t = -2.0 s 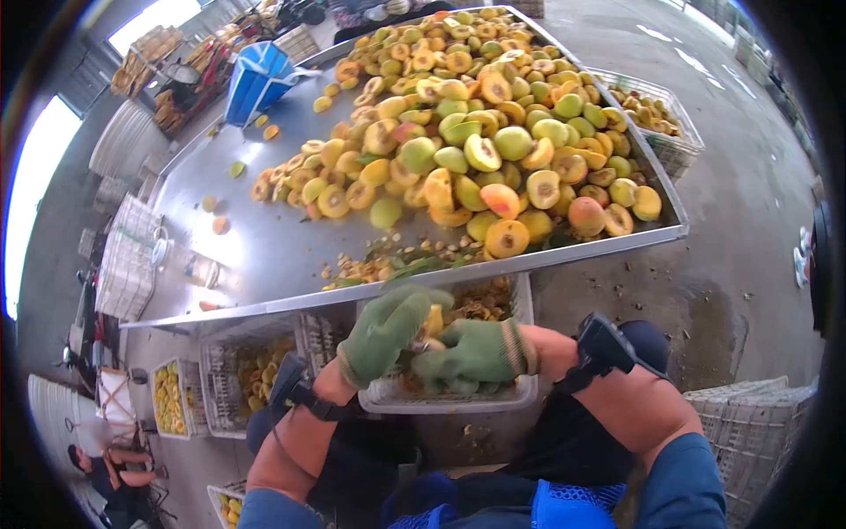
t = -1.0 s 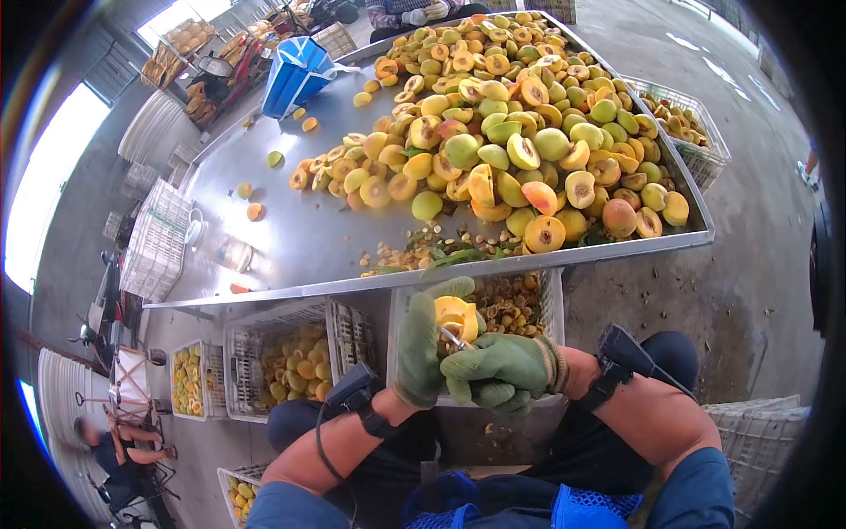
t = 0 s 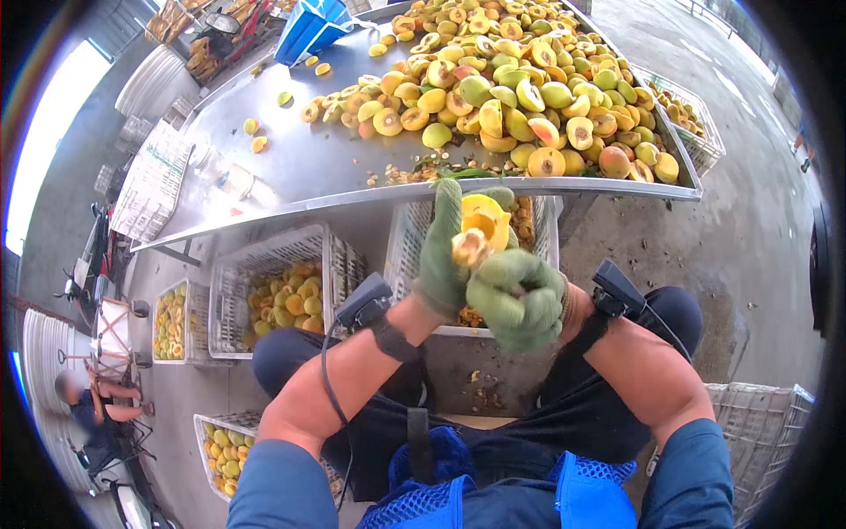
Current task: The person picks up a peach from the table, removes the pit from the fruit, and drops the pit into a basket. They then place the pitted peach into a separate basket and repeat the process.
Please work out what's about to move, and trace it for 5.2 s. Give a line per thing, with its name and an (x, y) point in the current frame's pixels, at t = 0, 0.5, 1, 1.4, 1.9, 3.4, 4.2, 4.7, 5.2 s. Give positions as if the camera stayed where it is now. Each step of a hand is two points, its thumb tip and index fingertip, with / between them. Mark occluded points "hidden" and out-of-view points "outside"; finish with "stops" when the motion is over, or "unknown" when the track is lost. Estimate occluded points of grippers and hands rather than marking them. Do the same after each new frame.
metal pitting tool: (476, 259) (495, 237) (509, 220) (518, 209) (479, 151) (484, 185) (477, 208) (517, 265) (520, 245)
yellow peach half: (482, 225) (391, 248) hidden hidden hidden hidden hidden hidden hidden
green-skinned peach half: (436, 135) (436, 135) (436, 135) (438, 133) (441, 131) (471, 169) (467, 198) (373, 250) hidden
left hand: (449, 190)/(506, 204) (362, 210)/(413, 230) (305, 241)/(296, 233) (449, 131)/(433, 122) (459, 141)/(461, 121) (468, 159)/(470, 144) (453, 171)/(470, 167) (342, 213)/(397, 224) (270, 262)/(267, 257)
right hand: (493, 255)/(502, 300) (487, 273)/(511, 298) (479, 278)/(498, 289) (509, 222)/(520, 223) (480, 158)/(483, 169) (470, 197)/(469, 214) (474, 226)/(485, 259) (478, 265)/(502, 315) (490, 293)/(511, 308)

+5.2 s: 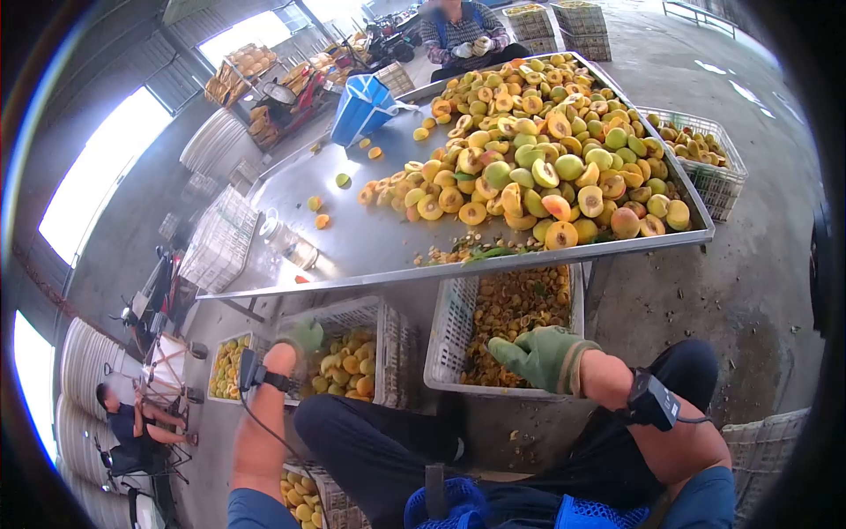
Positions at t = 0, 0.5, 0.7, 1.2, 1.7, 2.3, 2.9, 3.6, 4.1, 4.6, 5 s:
metal pitting tool: (526, 312) (529, 296) (530, 256) (495, 252) (483, 267) (489, 270) (490, 276) (488, 311) (486, 337) (517, 291) (492, 251)
yellow peach half: (472, 213) (476, 209) (478, 207) (479, 243) (476, 250) (482, 247) (483, 257) (450, 302) hidden hidden hidden
yellow peach half: hidden hidden hidden (460, 222) (460, 222) (460, 222) (460, 222) (460, 222) (460, 222) (466, 231) (474, 243)
left hand: (330, 324)/(328, 320) (482, 211)/(466, 202) (490, 212)/(482, 203) (463, 228)/(483, 229) (468, 229)/(482, 235) (475, 239)/(482, 233) (485, 266)/(481, 242) (426, 283)/(467, 283) (347, 301)/(339, 295) (476, 219)/(461, 208) (474, 237)/(480, 225)
right hand: (493, 350)/(520, 365) (516, 310)/(520, 311) (514, 267)/(521, 282) (485, 261)/(487, 266) (483, 279)/(487, 270) (479, 283)/(480, 295) (482, 294)/(486, 311) (504, 306)/(508, 347) (471, 353)/(495, 367) (507, 304)/(518, 306) (485, 264)/(487, 267)

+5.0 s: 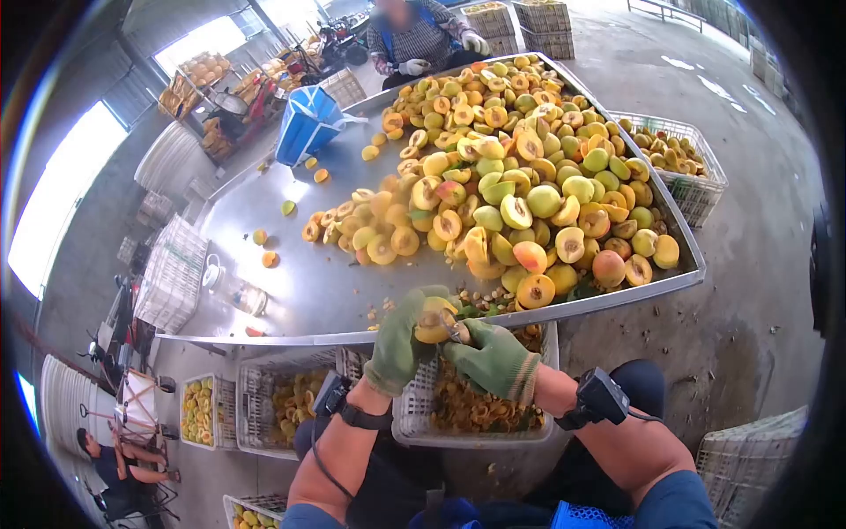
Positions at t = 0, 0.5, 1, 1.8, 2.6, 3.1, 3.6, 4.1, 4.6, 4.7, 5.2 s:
metal pitting tool: (457, 331) (455, 340) (458, 345) (454, 360) (467, 370) (467, 394) (452, 449) (494, 409) (513, 331) (493, 324) (461, 331)
yellow peach half: (435, 320) (452, 325) (451, 328) (450, 337) (465, 350) (471, 371) (444, 417) hidden hidden hidden hidden
yellow peach half: (477, 246) (477, 246) (477, 246) (477, 246) (477, 246) (477, 246) (477, 246) (477, 246) (458, 262) (457, 292) (446, 317)
left hand: (435, 318)/(442, 296) (439, 304)/(453, 302) (434, 318)/(446, 305) (434, 320)/(454, 315) (459, 336)/(475, 330) (462, 362)/(477, 341) (411, 403)/(448, 375) (356, 335)/(333, 319) (458, 252)/(468, 237) (448, 280)/(461, 262) (443, 304)/(454, 297)
right hand: (449, 351)/(451, 348) (447, 357)/(454, 350) (448, 368)/(448, 375) (449, 379)/(450, 385) (462, 396)/(463, 406) (468, 411)/(477, 430) (455, 465)/(461, 490) (483, 429)/(496, 408) (500, 348)/(500, 349) (483, 342)/(486, 345) (457, 348)/(465, 344)

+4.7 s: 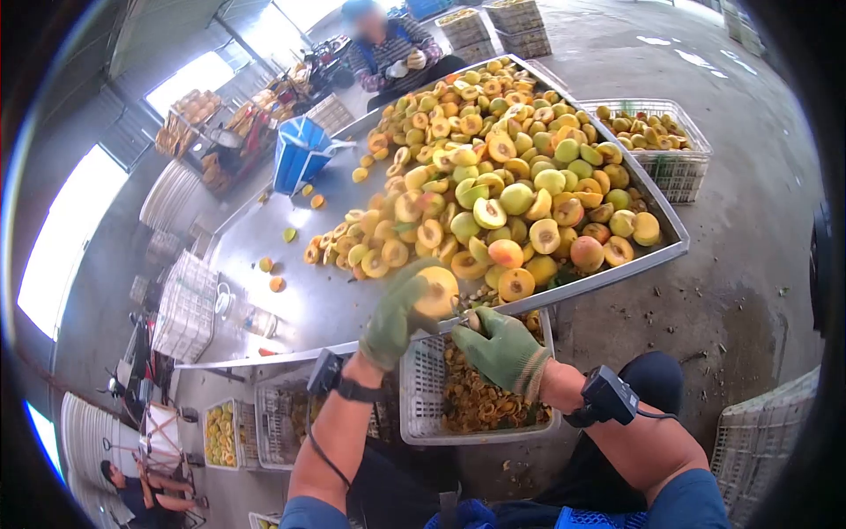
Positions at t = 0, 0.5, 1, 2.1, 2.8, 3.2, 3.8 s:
metal pitting tool: (468, 317) (442, 328) (444, 339) hidden (515, 313) (482, 288) (452, 329)
yellow peach half: (435, 292) (428, 316) (430, 322) (359, 356) hidden hidden hidden
orange peach half: (468, 266) (468, 266) (468, 266) (468, 266) (466, 277) (455, 320) (427, 323)
left hand: (419, 281)/(434, 264) (420, 303)/(432, 297) (427, 310)/(435, 303) (361, 341)/(361, 338) (461, 268)/(454, 248) (440, 308)/(456, 305) (414, 322)/(434, 302)
right hand: (458, 334)/(465, 337) (439, 343)/(448, 339) (436, 350)/(445, 346) (430, 392)/(449, 423) (495, 318)/(495, 341) (466, 302)/(478, 311) (448, 339)/(459, 333)

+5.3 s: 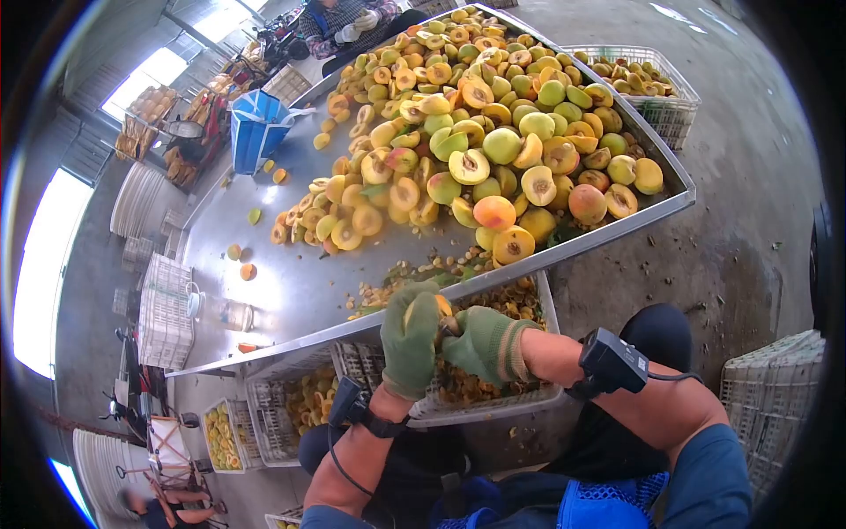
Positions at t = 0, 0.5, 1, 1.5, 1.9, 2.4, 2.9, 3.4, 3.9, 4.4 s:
metal pitting tool: (448, 325) (451, 337) (462, 345) (466, 346) (459, 342) (457, 344) (452, 350) (463, 358) (466, 363) (468, 349)
orange peach half: (434, 309) (443, 324) (463, 335) (469, 338) (451, 344) (452, 340) (452, 335) (475, 347) (477, 356) (477, 358)
left hand: (424, 299)/(435, 293) (429, 307)/(441, 302) (445, 315)/(456, 312) (455, 319)/(466, 319) (445, 318)/(461, 318) (433, 305)/(456, 313) (424, 312)/(449, 312) (456, 321)/(473, 326) (467, 337)/(475, 333) (469, 328)/(476, 338)
right hand: (444, 350)/(447, 354) (447, 363)/(459, 374) (466, 374)/(475, 379) (473, 378)/(489, 380) (464, 366)/(476, 366) (455, 370)/(459, 367) (455, 379)/(464, 387) (472, 385)/(482, 387) (473, 395)/(481, 392) (469, 393)/(466, 384)

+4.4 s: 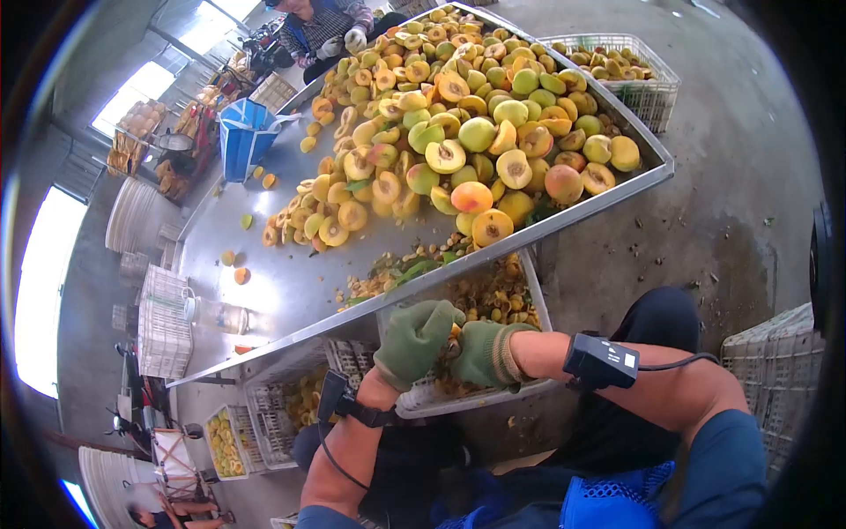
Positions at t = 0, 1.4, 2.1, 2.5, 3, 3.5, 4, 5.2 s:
orange peach half: (453, 331) hidden (440, 340) (452, 325) (431, 321) (435, 321) (438, 321) (452, 310)
left hand: (448, 306)/(458, 319) (460, 324)/(462, 316) (455, 337)/(455, 309) (461, 323)/(461, 302) (415, 299)/(446, 305) (440, 314)/(450, 312) (428, 300)/(449, 307) (442, 296)/(457, 295)
right hand: (458, 376)/(455, 368) (465, 374)/(465, 374) (461, 370)/(457, 367) (462, 357)/(462, 351) (451, 362)/(461, 369) (449, 363)/(455, 363) (450, 364)/(456, 368) (459, 346)/(465, 334)

